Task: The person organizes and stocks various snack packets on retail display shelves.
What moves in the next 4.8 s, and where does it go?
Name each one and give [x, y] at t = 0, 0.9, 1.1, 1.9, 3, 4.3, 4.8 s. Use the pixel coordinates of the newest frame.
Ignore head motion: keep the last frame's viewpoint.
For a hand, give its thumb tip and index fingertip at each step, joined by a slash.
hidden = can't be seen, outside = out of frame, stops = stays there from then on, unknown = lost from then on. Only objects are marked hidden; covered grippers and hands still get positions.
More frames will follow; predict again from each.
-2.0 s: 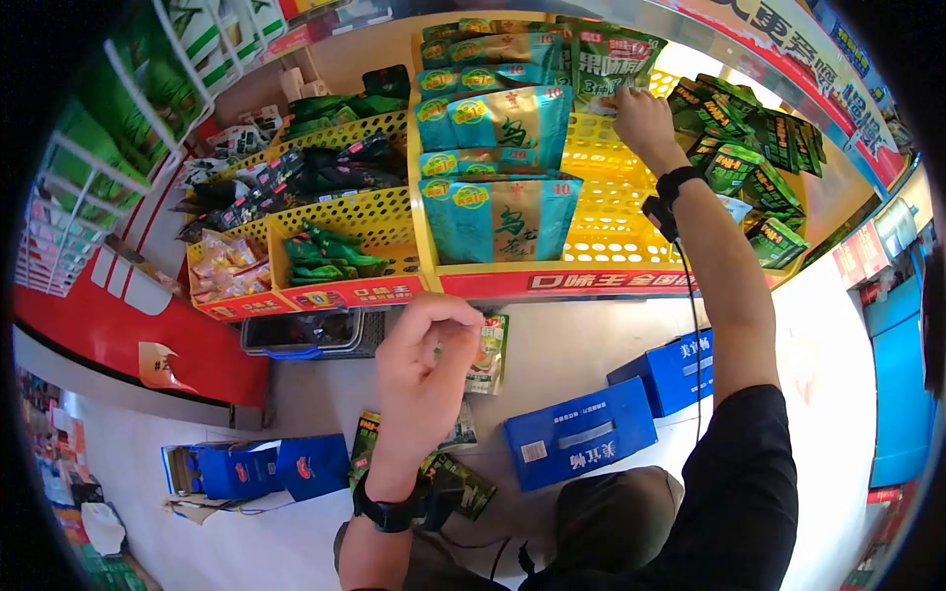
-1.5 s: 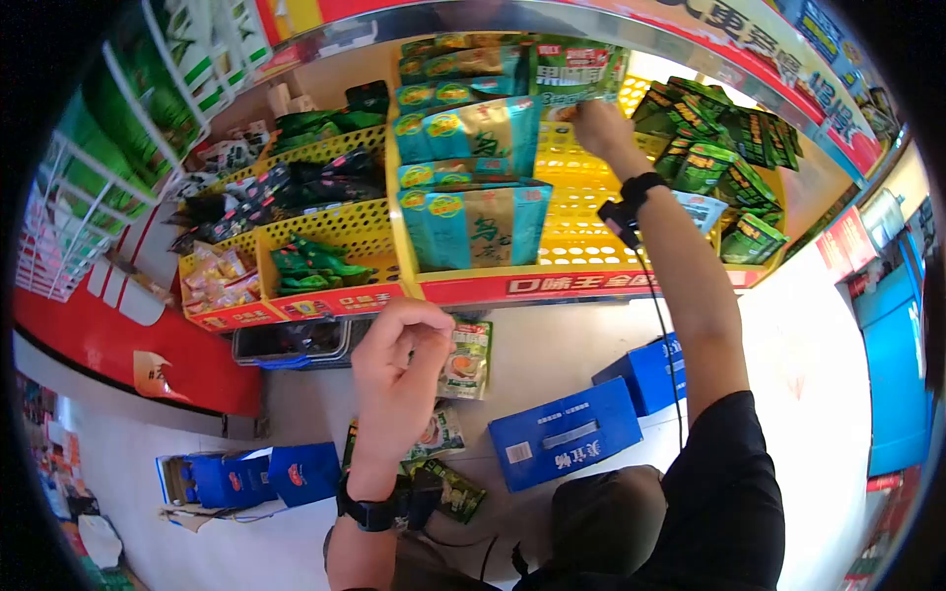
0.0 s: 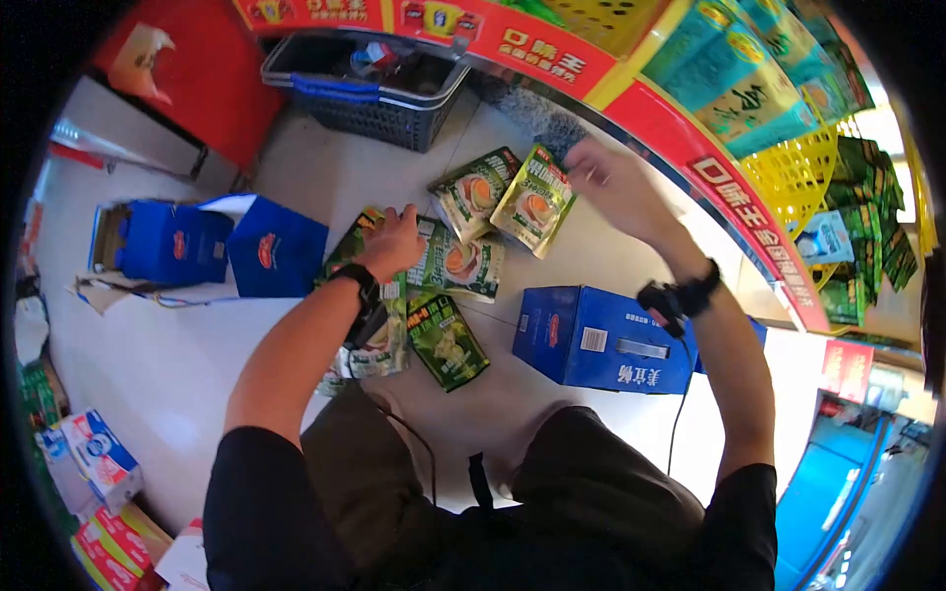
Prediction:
green melon-print snack pouch: [535, 199] [547, 200] [559, 183] [743, 261] [805, 106] [839, 148] [839, 148]
green melon-print snack pouch: [457, 262] [477, 280] [498, 265] [661, 246] hidden hidden hidden
green melon-print snack pouch: [473, 192] [473, 192] [473, 192] [473, 192] [473, 192] [473, 192] [496, 192]
left hand: [427, 237]/[417, 207] [458, 277]/[473, 245] [464, 265]/[480, 247] [672, 158]/[668, 165] [509, 286]/[493, 274] [359, 374]/[341, 360] [363, 361]/[320, 324]
right hand: [573, 180]/[571, 166] [545, 193]/[540, 196] [564, 200]/[560, 179] [789, 347]/[813, 253] [825, 125]/[846, 145] [657, 113]/[649, 93] [480, 219]/[503, 218]

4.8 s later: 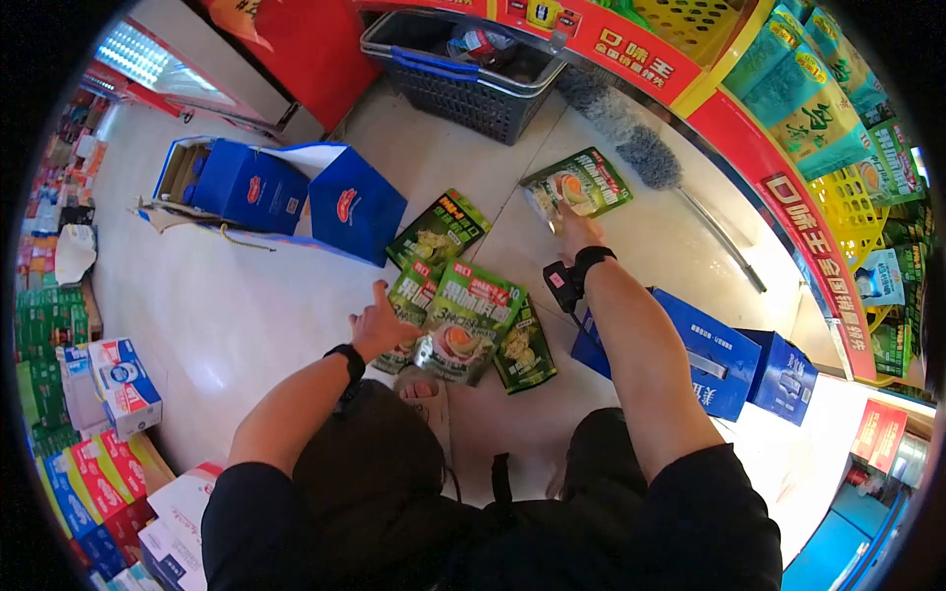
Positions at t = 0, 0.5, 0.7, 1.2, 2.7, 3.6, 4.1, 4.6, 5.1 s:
green melon-print snack pouch: [576, 188] [575, 175] [657, 191] hidden hidden hidden hidden hidden hidden
green melon-print snack pouch: [469, 322] [469, 322] [469, 322] [508, 327] [681, 59] hidden [878, 153] hidden hidden
green melon-print snack pouch: [405, 310] [425, 295] [454, 303] [487, 357] [748, 236] [872, 190] [856, 198] [859, 205] [861, 208]
left hand: [420, 330]/[383, 286] [408, 305]/[413, 287] [429, 304]/[443, 282] [479, 358]/[480, 334] [689, 184]/[684, 170] [709, 224]/[725, 214] [688, 245]/[704, 239] [703, 271]/[716, 263] [596, 236]/[598, 225]
right hand: [558, 211]/[580, 215] [555, 182]/[551, 185] [654, 222]/[642, 194] unknown

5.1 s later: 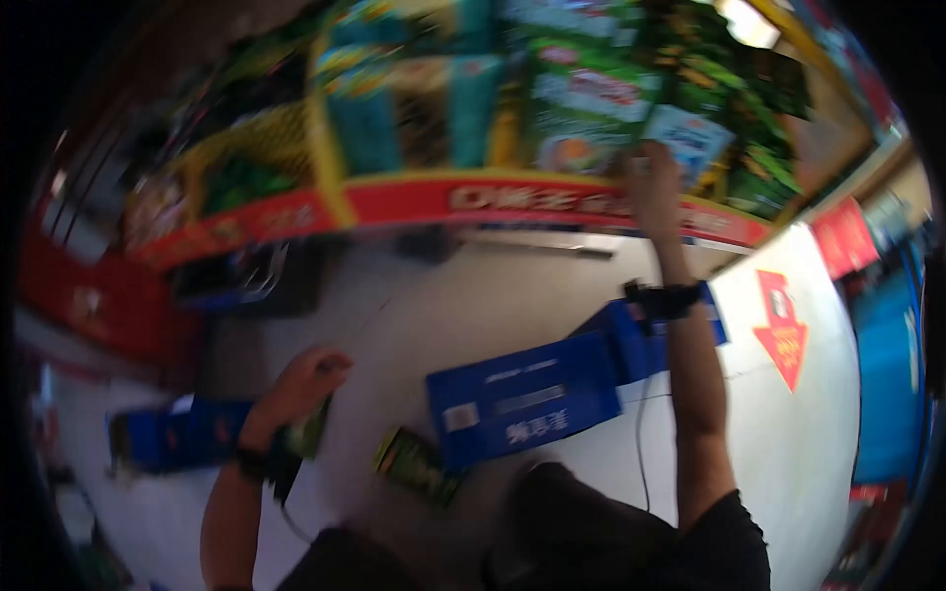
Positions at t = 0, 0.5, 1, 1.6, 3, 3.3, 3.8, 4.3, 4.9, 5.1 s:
green melon-print snack pouch: [587, 112] [580, 115] [567, 106] [588, 115] [577, 131] stops
dark green snack packet: [307, 428] [307, 428] [307, 428] [301, 413] [291, 448] [351, 441] [364, 406] [345, 428] [369, 409] [378, 402]
dark green snack packet: [420, 465] [420, 465] [420, 465] [420, 465] [383, 468] [408, 460] hidden hidden hidden hidden
blue carton with handle: [523, 400] [523, 400] [523, 400] [523, 400] [523, 400] [523, 400] [514, 399] [502, 325] [496, 276] [498, 276]
left hand: [343, 374]/[345, 362] [296, 419]/[297, 419] [302, 447]/[302, 436] [307, 432]/[280, 404] [291, 436]/[313, 425] [345, 440]/[367, 418] [357, 396]/[366, 393] [336, 425]/[342, 418] [354, 407]/[356, 401] [364, 401]/[367, 396]
right hand: [625, 151]/[632, 144] [623, 127]/[631, 118] [611, 128]/[610, 118] [640, 141]/[672, 112] [380, 474]/[384, 425] [390, 431]/[375, 382] [524, 411]/[513, 380] [509, 288]/[503, 287] [554, 294]/[552, 241] [562, 284]/[553, 238]

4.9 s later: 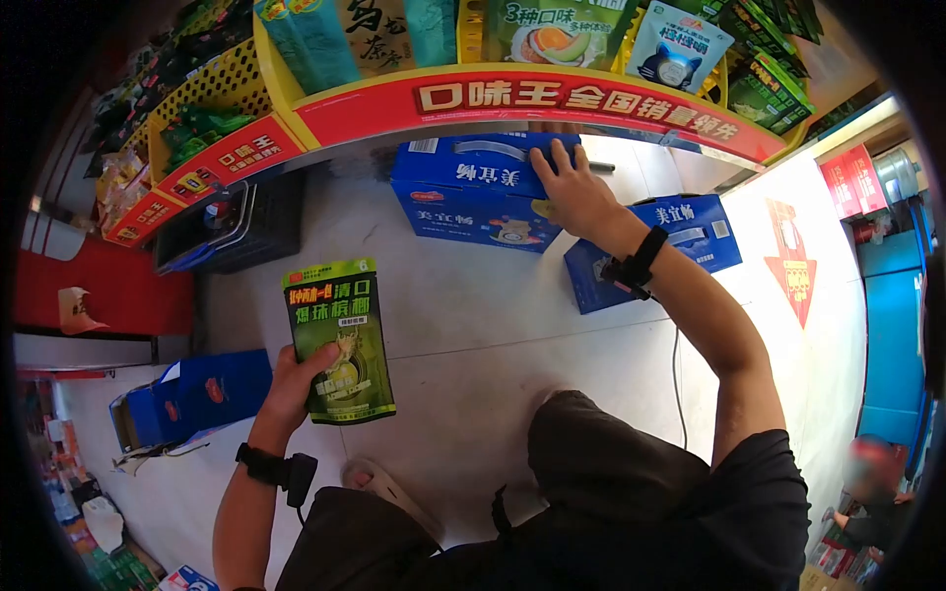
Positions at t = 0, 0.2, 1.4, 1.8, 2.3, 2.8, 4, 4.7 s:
dark green snack packet: [340, 341] [347, 333] [381, 321] [347, 240] [412, 202] [390, 226] [260, 494] [268, 406]
blue carton with handle: [482, 189] [484, 190] [494, 184] [494, 184] [507, 190] [555, 182] stops
blue carton with handle: [658, 248] [658, 248] [641, 196] [648, 192] [652, 191] [669, 196] stops
torn open blue carton of bottles: [192, 402] [192, 402] [192, 402] [192, 402] [192, 402] [192, 402] [172, 403] [268, 347]
left hand: [331, 342]/[336, 337] [341, 334]/[347, 330] [380, 321]/[382, 319] [342, 228]/[346, 230] [419, 187]/[424, 186] [396, 228]/[384, 226] [249, 506]/[257, 487] [238, 394]/[246, 377]
right hand: [547, 204]/[540, 146] [556, 193]/[541, 142] [642, 227]/[659, 170] [667, 208]/[676, 154] [666, 203]/[671, 151] [650, 190]/[639, 164] [215, 405]/[217, 391] [390, 376]/[391, 339]

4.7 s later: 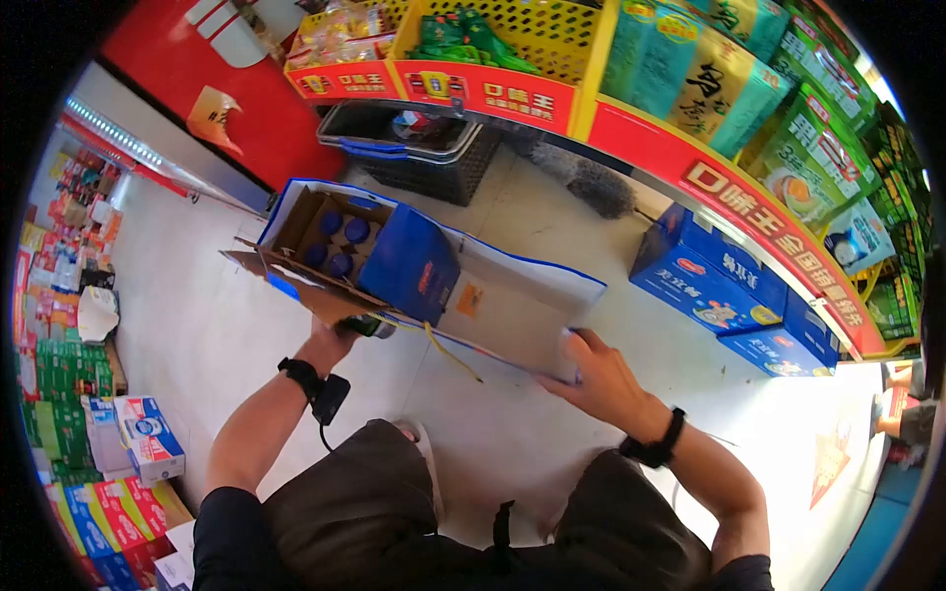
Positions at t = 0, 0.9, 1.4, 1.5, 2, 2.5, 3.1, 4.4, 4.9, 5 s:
dark green snack packet: [365, 325] [549, 377] [731, 329] [729, 318] [875, 317] [886, 315] [887, 282] [718, 360] [670, 340] [670, 339]
dark green snack packet: hidden [454, 410] [615, 401] [615, 395] hidden hidden hidden hidden hidden hidden
torn open blue carton of bottles: [421, 278] [464, 216] stops
light blue cat-print packet: [857, 236] [857, 236] [855, 237] [851, 232] [878, 284] hidden hidden hidden hidden hidden
bunch of dark green snack packets: hidden [898, 224] [898, 224] [898, 224] [898, 224] [898, 224] [898, 224] hidden [697, 394] [680, 383]
left hand: [342, 297]/[357, 286] [531, 370]/[532, 368] [687, 332]/[684, 314] [684, 324]/[681, 302] [825, 337]/[829, 272] [849, 335]/[869, 267] [854, 292]/[857, 257] [687, 364]/[678, 350] [661, 342]/[650, 344] [666, 347]/[640, 334]
right hand: [546, 375]/[563, 345] [686, 364]/[690, 331] [877, 247]/[894, 225] [876, 236]/[895, 217] unknown

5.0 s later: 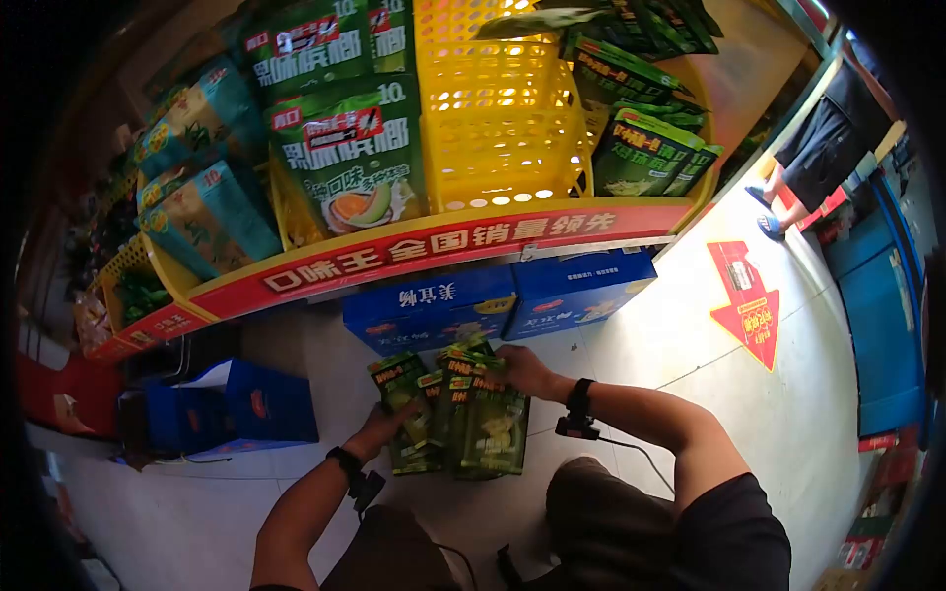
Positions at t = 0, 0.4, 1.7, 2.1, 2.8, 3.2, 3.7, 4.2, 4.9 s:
bunch of dark green snack packets: [480, 411] [460, 396] [460, 396] [460, 396] [460, 396] [460, 396] hidden hidden hidden
bunch of dark green snack packets: [645, 127] [645, 127] [564, 373] [526, 398] [542, 405] stops
bunch of dark green snack packets: [658, 24] [658, 24] [658, 24] [658, 24] [619, 13] [637, 7] [494, 409] [481, 471] [481, 471]
dark green snack packet: [532, 22] [532, 22] [532, 22] [532, 22] [532, 22] [532, 22] [532, 22] [532, 22] [543, 95]
left hand: [419, 403]/[408, 399] [386, 394]/[372, 391] [375, 415]/[372, 414] [382, 400]/[382, 408] [400, 411]/[408, 398] [381, 422]/[385, 417] [385, 407]/[392, 400] [456, 454]/[443, 403] [428, 463]/[427, 452]
right hand: [488, 376]/[486, 358] [595, 234]/[590, 223] [569, 332]/[573, 314] [515, 355]/[517, 321] [633, 31]/outside [687, 14]/outside [510, 393]/[502, 377] [513, 188]/[517, 179] [658, 63]/[622, 56]

